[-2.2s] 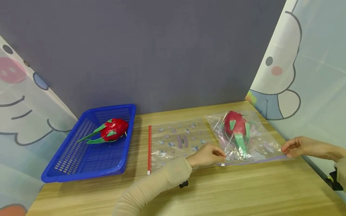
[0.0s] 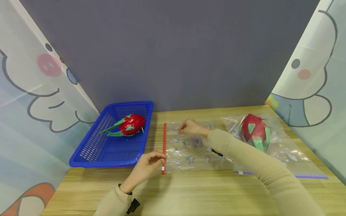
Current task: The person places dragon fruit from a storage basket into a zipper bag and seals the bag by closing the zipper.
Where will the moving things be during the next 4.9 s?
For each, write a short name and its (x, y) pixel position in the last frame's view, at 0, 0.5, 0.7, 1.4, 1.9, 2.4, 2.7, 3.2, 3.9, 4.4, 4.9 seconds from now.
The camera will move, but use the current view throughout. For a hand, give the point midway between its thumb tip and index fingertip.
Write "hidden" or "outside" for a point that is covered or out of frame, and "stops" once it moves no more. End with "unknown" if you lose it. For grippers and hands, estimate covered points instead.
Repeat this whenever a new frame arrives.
clear zipper bag with red seal: (196, 146) (196, 146) (199, 142) (200, 141) (202, 137) (197, 139) (198, 139) (202, 143) (202, 143) (200, 143) (200, 136)

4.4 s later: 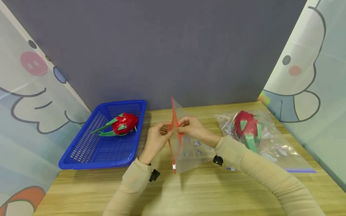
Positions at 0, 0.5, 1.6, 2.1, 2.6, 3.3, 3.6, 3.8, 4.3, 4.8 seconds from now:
clear zipper bag with red seal: (192, 143) (192, 136) (186, 139) (189, 127) (189, 117) (191, 135) (190, 133) (190, 132) (189, 133) (188, 137)
left hand: (172, 129) (165, 130) (161, 133) (155, 132) (157, 131) (163, 133) (161, 129) (164, 132) (168, 134) (166, 139)
right hand: (176, 129) (188, 119) (195, 131) (203, 116) (207, 108) (194, 119) (194, 118) (195, 118) (192, 119) (187, 123)

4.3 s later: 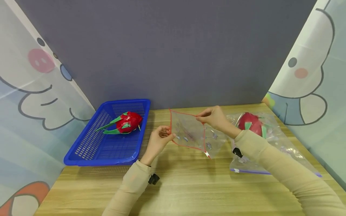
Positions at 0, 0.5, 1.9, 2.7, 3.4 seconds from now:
left hand: (173, 134) (171, 138) (120, 118) (127, 123) (127, 123)
right hand: (197, 119) (192, 123) (193, 125) (191, 125) (188, 126)

